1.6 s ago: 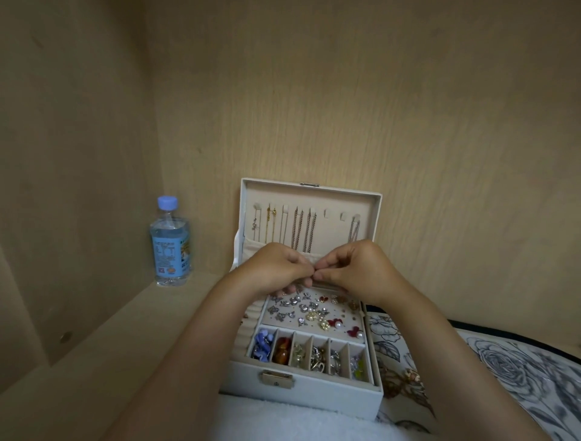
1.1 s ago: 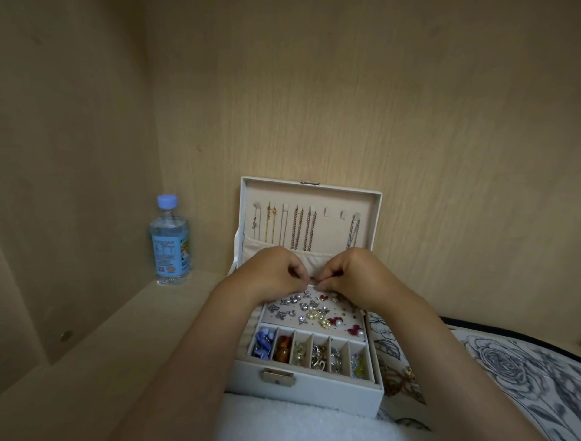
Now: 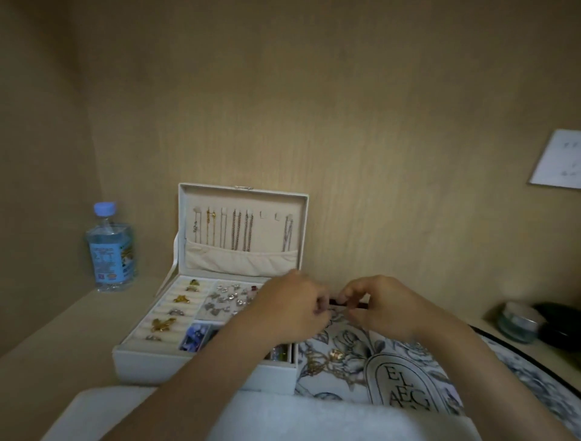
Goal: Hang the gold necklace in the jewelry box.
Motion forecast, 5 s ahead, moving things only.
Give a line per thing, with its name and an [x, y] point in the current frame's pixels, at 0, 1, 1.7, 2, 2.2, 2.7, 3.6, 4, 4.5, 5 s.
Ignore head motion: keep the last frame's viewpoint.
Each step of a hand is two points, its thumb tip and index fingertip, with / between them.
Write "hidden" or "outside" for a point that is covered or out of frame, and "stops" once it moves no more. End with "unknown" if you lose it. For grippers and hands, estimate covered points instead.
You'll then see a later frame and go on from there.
gold necklace: [334, 357] [356, 308] [355, 321] [368, 338] [373, 338] [345, 343] [265, 219] [262, 209] [268, 226] [277, 245]
left hand: [331, 309]/[329, 308] [359, 323]/[355, 312] [340, 290]/[340, 309] [358, 296]/[360, 312] [351, 307]/[341, 320] [307, 250]/[305, 268] [254, 217]/[257, 226] [258, 205]/[258, 228] [262, 225]/[264, 239] [276, 246]/[273, 239]
right hand: [343, 314]/[336, 307] [358, 318]/[361, 308] [381, 341]/[377, 340] [354, 314]/[343, 307] [360, 303]/[355, 308] [338, 311]/[334, 320] [276, 217]/[271, 224] [271, 201]/[274, 211] [269, 237]/[274, 249] [275, 279]/[283, 290]

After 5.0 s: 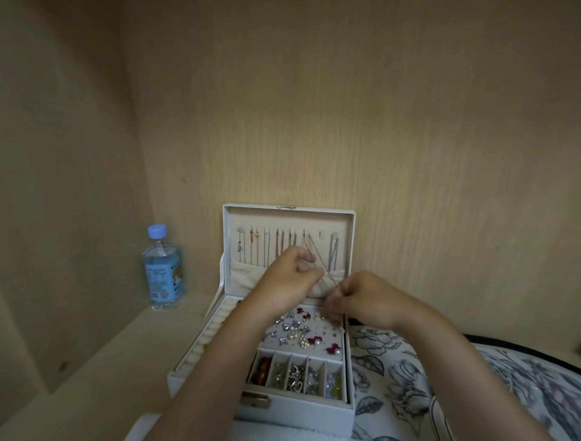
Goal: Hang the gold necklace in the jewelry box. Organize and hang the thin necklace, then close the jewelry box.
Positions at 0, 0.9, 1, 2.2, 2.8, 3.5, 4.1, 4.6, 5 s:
gold necklace: [322, 266] [316, 282] [307, 288] [307, 251] stops
thin silver necklace: outside outside outside outside outside outside [573, 434] [571, 405] outside
left hand: [322, 268]/[318, 260] [328, 267]/[332, 267] [327, 270]/[332, 269] [297, 276]/[297, 269] [433, 325]/[432, 310] [559, 423]/[546, 395] [537, 420]/[541, 415] [485, 361]/[498, 383] [572, 421]/[577, 393]
right hand: [322, 303]/[331, 315] [327, 292]/[322, 284] [311, 289]/[310, 283] [301, 284]/[295, 280] [447, 320]/[435, 309] outside [564, 437]/[544, 412] outside/[566, 398] outside/[577, 406]

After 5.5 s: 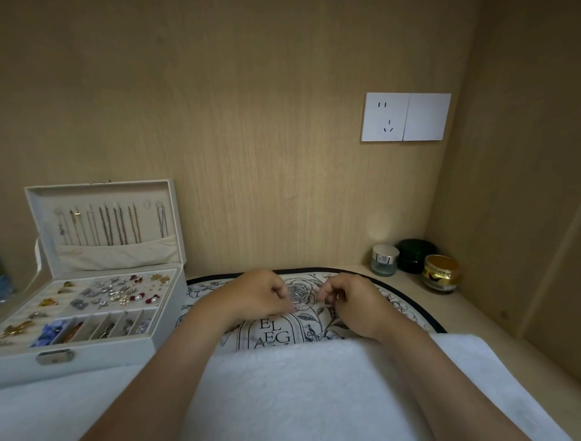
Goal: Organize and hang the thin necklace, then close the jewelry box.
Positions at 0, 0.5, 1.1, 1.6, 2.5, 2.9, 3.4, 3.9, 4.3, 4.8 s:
thin silver necklace: [307, 301] [297, 301] [282, 290] [256, 262] [132, 213] [124, 232] [120, 226] [131, 223] [137, 198] [146, 222]
left hand: [297, 306]/[289, 310] [298, 294]/[298, 300] [257, 273]/[264, 285] [238, 264]/[238, 277] [56, 202]/[60, 213] [115, 219]/[122, 200] [119, 228]/[128, 218] [119, 226]/[124, 231] [129, 191]/[130, 204] [141, 225]/[147, 227]
right hand: [348, 300]/[318, 303] [298, 303]/[291, 298] [308, 309]/[302, 299] [272, 256]/[259, 269] [153, 212]/[158, 227] [144, 221]/[124, 222] [124, 222]/[120, 216] [137, 224]/[135, 230] [149, 190]/[153, 196] [156, 234]/[157, 233]

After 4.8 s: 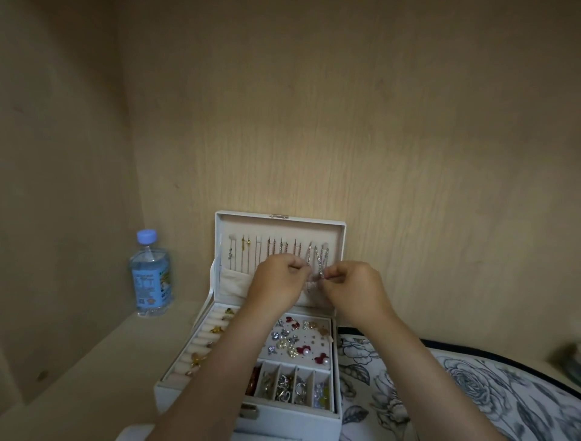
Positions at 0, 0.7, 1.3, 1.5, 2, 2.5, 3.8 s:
thin silver necklace: [313, 264] [316, 284] [302, 264] [305, 264] [307, 262] [310, 258] hidden
white jewelry box: [272, 321] [272, 321] [272, 321] [272, 321] [272, 321] [272, 321] [261, 362]
left hand: [309, 267]/[314, 269] [306, 290]/[305, 271] [298, 289]/[302, 277] [300, 291]/[302, 277] [298, 292]/[302, 280] [295, 284]/[301, 269] [224, 372]/[233, 319]
right hand: [319, 278]/[320, 277] [336, 331]/[337, 335] [304, 263]/[301, 252] [304, 269]/[306, 265] [308, 262]/[302, 256] [308, 293]/[297, 276] [296, 391]/[287, 328]

